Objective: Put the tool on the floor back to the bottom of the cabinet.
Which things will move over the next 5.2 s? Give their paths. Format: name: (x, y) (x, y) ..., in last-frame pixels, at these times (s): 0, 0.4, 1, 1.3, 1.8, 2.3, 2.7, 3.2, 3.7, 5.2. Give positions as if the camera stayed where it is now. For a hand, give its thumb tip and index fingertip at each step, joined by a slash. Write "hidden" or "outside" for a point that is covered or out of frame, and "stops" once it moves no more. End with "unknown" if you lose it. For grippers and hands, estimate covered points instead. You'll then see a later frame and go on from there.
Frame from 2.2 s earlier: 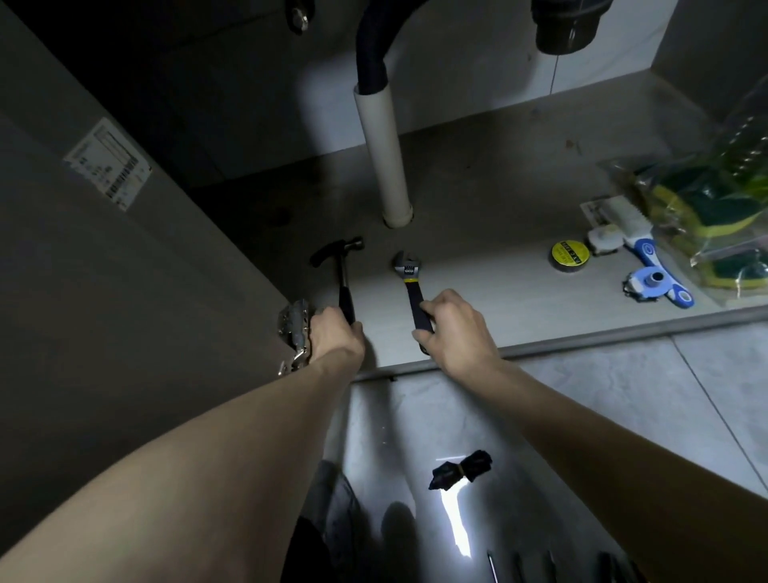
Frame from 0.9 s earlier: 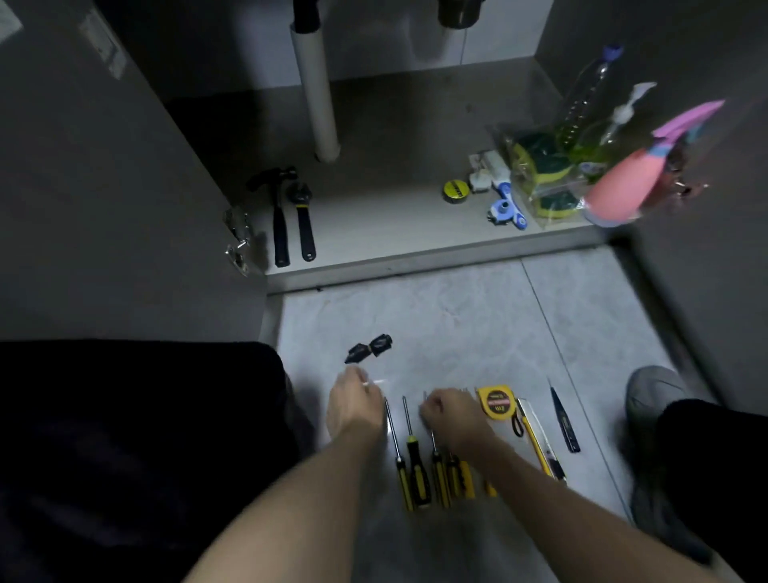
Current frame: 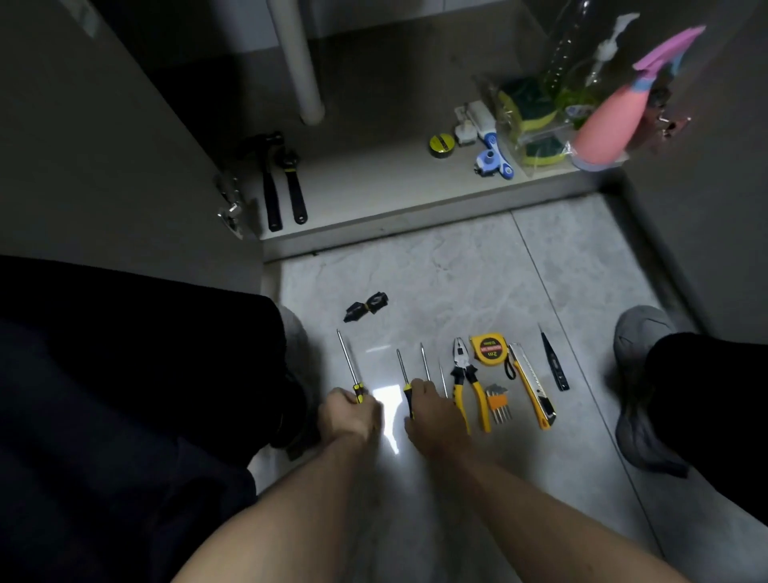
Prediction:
yellow striped screwdriver: (355, 380) (331, 213) (307, 192) stops
screwdriver with black and yellow grip: (408, 388) (410, 370) (358, 182) (338, 182) (318, 185) stops
long yellow striped screwdriver: (426, 367) (426, 367) (426, 367) (426, 367) (426, 367) (426, 367) (442, 393) (390, 354) (361, 203) (333, 182)
small yellow screwdriver: (444, 385) (444, 385) (444, 385) (444, 385) (444, 385) (444, 385) (444, 385) (434, 393) (413, 288) (342, 188)
left hand: (365, 398)/(361, 408) (342, 232)/(335, 243) (319, 198)/(298, 198) (318, 192)/(303, 203) (310, 191)/(301, 200) (386, 268)/(384, 279) (448, 419)/(429, 423) (395, 387)/(386, 389) (366, 233)/(360, 241) (311, 201)/(304, 193)
right hand: (410, 413)/(412, 393) (401, 388)/(405, 386) (346, 184)/(361, 191) (326, 179)/(341, 176) (322, 186)/(330, 196) (435, 316)/(434, 327) (479, 408)/(475, 417) (447, 419)/(447, 412) (410, 292)/(418, 296) (342, 183)/(343, 182)

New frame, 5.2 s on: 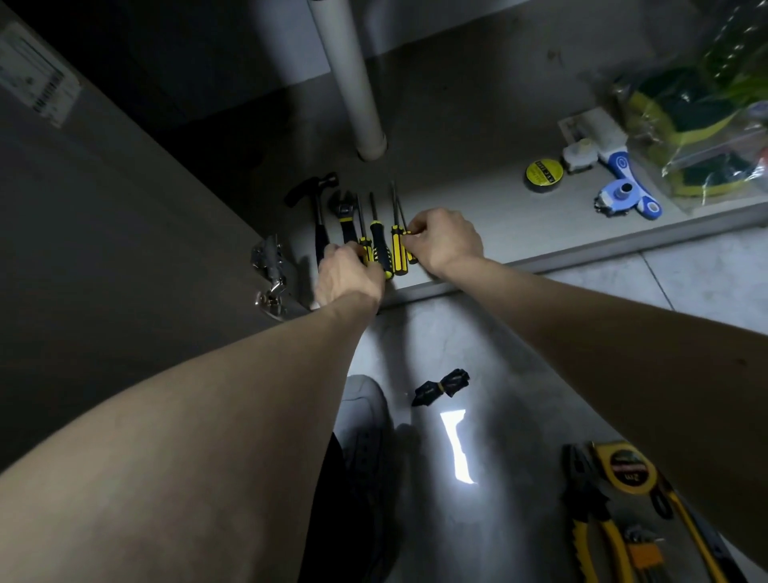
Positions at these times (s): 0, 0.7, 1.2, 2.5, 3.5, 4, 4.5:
yellow-handled pliers: (590, 511) (590, 511) (581, 494) (443, 222) stops
small black tied bundle: (440, 387) (455, 378) (489, 406) (439, 220) (531, 220) (558, 215) (563, 201)
left hand: (368, 262)/(360, 249) (460, 413)/(448, 384) (492, 430)/(479, 419) (451, 231)/(440, 231) (548, 215)/(536, 218) (580, 206)/(558, 208) (560, 284)/(560, 287)
right hand: (408, 233)/(408, 231) (644, 507)/(656, 533) (574, 531)/(605, 512) (587, 187)/(600, 161) (614, 168)/(619, 149) (638, 180)/(625, 170) (690, 341)/(669, 344)

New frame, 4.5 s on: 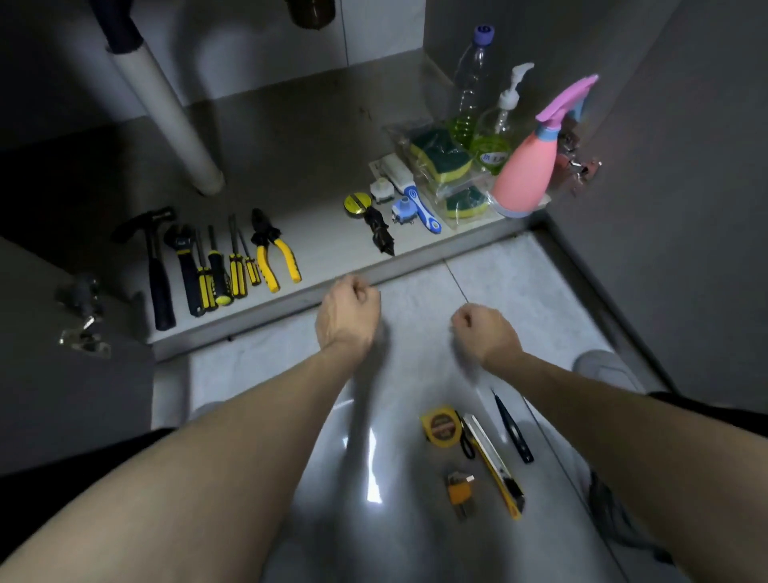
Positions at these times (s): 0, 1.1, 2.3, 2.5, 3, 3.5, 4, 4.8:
yellow tape measure: (442, 427) (411, 427) (324, 205) stops
hex key set in orange holder: (460, 493) (453, 488) (350, 239) (348, 237) stops
yellow utility knife: (493, 464) (493, 464) (493, 464) (493, 464) (493, 464) (493, 464) (484, 463) (312, 244)
black voltage tester pen: (512, 428) (512, 428) (512, 428) (512, 428) (509, 418) (506, 408) (502, 421) (374, 275)
left hand: (365, 288)/(368, 291) (414, 451)/(409, 409) (324, 219)/(321, 200) (327, 212)/(328, 195) (323, 193)/(326, 174) (429, 332)/(423, 339) (508, 443)/(475, 447) (316, 226)/(303, 237)
right hand: (464, 320)/(455, 325) (441, 480)/(460, 485) (348, 243)/(365, 247) (342, 239)/(361, 240) (334, 235)/(353, 232) (513, 418)/(508, 423) (517, 441)/(529, 440) (372, 293)/(378, 295)

